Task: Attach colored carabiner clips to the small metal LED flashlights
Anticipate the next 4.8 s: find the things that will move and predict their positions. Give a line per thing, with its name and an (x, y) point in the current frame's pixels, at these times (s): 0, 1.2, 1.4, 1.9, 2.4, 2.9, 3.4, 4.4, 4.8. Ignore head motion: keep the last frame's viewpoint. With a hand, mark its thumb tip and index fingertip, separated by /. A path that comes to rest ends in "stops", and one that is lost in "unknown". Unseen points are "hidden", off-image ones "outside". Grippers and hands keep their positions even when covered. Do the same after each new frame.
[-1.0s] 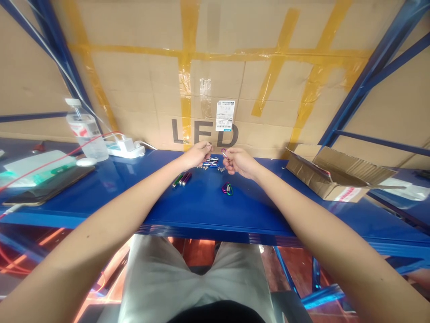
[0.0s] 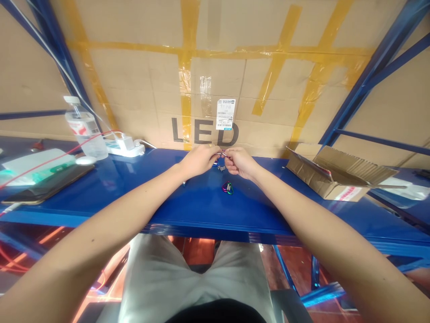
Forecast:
left hand: (217, 155)/(222, 155) (216, 156)/(221, 157) (214, 154)/(220, 154) (210, 155)/(214, 153) (221, 154)/(220, 154) (190, 123)/(216, 136) (193, 126)/(217, 139) stops
right hand: (223, 155)/(227, 154) (222, 158)/(226, 157) (222, 159)/(227, 158) (224, 159)/(227, 163) (215, 158)/(220, 163) (216, 157)/(220, 166) (216, 159)/(211, 165) (216, 160)/(207, 164) (215, 159)/(211, 166)

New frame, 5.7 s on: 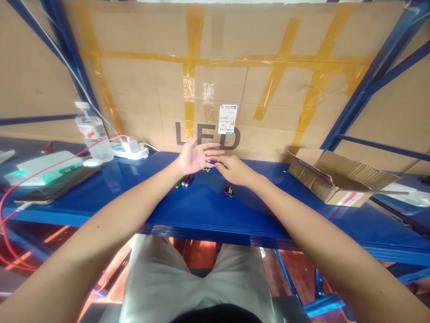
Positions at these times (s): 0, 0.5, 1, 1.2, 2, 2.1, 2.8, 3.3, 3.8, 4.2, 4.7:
purple metal LED flashlight: (215, 162) (215, 162) (217, 161) (218, 162) (221, 160) (221, 160) (222, 157) (222, 157) (223, 155) (222, 157) (222, 159)
left hand: (195, 131)/(221, 144) (196, 131)/(221, 144) (196, 131)/(221, 146) (196, 131)/(221, 145) (196, 131)/(221, 145) (196, 132)/(222, 145) (214, 140)/(221, 150) (217, 155)/(216, 153) (204, 165)/(207, 166) (202, 170)/(212, 172) (200, 169)/(210, 171)
right hand: (217, 163)/(211, 169) (217, 163)/(210, 168) (217, 162)/(208, 164) (216, 164)/(208, 163) (220, 163)/(207, 155) (221, 163)/(208, 155) (222, 162)/(217, 158) (224, 162)/(218, 157) (229, 155)/(227, 161) (226, 159)/(223, 161) (225, 160)/(222, 162)

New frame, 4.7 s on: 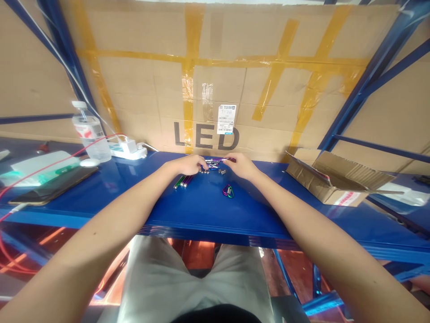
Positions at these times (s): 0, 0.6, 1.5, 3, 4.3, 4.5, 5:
purple metal LED flashlight: (221, 159) (208, 163) (202, 164) (208, 167) hidden hidden hidden
magenta metal LED flashlight barrel: (188, 180) (188, 180) (188, 180) (188, 180) (192, 182) (194, 181) (207, 157)
small silver flashlight end cap: hidden hidden hidden (222, 170) (220, 166) (219, 165) (214, 168)
left hand: (199, 169)/(208, 171) (188, 166)/(199, 170) (197, 167)/(196, 168) (200, 176)/(194, 174) (204, 185)/(206, 177) (204, 181)/(209, 176) (213, 156)/(213, 156)
right hand: (224, 160)/(221, 162) (216, 162)/(213, 163) (207, 169)/(209, 167) (226, 167)/(222, 170) (220, 163)/(218, 167) (220, 162)/(217, 165) (214, 171)/(215, 170)

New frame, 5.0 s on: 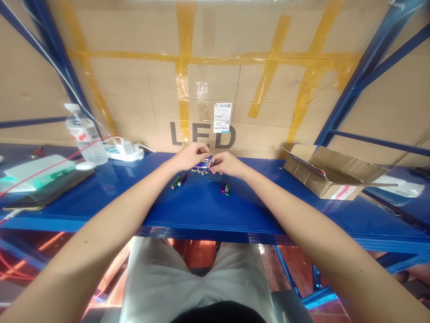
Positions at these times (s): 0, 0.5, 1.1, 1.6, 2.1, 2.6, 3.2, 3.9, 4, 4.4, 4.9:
magenta metal LED flashlight barrel: (204, 156) (201, 167) (203, 169) (203, 169) (201, 169) (201, 168) (207, 162) (212, 168) (212, 168) (209, 164) (212, 168)
left hand: (210, 155)/(209, 155) (203, 176)/(204, 177) (205, 177)/(205, 177) (201, 178)/(201, 178) (201, 179)/(201, 178) (203, 177)/(205, 176) (211, 167)/(214, 167) (217, 172)/(219, 175) (217, 172)/(220, 175) (213, 169)/(216, 171) (212, 173)/(217, 172)
right hand: (211, 170)/(212, 169) (212, 178)/(207, 176) (215, 179)/(210, 177) (216, 178)/(211, 176) (216, 178)/(211, 176) (217, 178)/(212, 176) (217, 177)/(212, 173) stops

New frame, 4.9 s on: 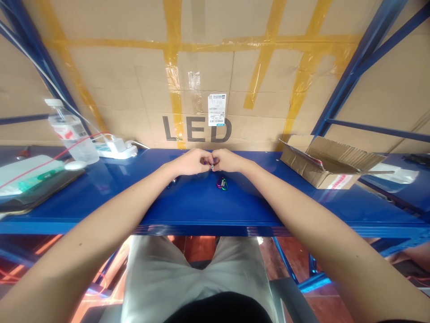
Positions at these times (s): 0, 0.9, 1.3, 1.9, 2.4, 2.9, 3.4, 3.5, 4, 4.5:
small silver flashlight end cap: (213, 166) (209, 158) hidden hidden hidden hidden hidden hidden hidden hidden
left hand: (208, 168)/(213, 167) (206, 165)/(209, 158) (195, 157)/(200, 154) (196, 159)/(201, 159) (195, 165)/(204, 162) (194, 158)/(200, 157) (194, 158)/(199, 158) (194, 158)/(199, 159) (196, 160)/(200, 160) (202, 174)/(207, 164)
right hand: (215, 170)/(213, 167) (209, 165)/(208, 161) (209, 169)/(205, 168) (204, 174)/(202, 169) (208, 172)/(204, 171) (203, 171)/(201, 166) (206, 163)/(204, 160) (207, 163)/(204, 163) (208, 171)/(204, 169) (215, 167)/(208, 168)

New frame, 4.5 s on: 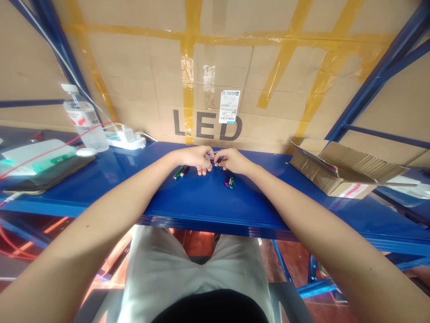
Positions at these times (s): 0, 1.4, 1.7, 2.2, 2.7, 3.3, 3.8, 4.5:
magenta metal LED flashlight barrel: (216, 161) (218, 166) (219, 166) (220, 166) (221, 167) (223, 162) (226, 160) (226, 159)
left hand: (210, 171)/(214, 161) (208, 171)/(213, 169) (211, 187)/(222, 176) (208, 176)/(213, 178) (204, 174)/(208, 174) (219, 161)/(222, 163) (225, 160)/(226, 163) (227, 162)/(226, 163)
right hand: (223, 164)/(215, 165) (216, 164)/(221, 167) (220, 166)/(222, 168) (220, 165)/(224, 168) (222, 171)/(219, 170) (226, 166)/(220, 161) (227, 164)/(225, 157) (228, 165)/(224, 157)

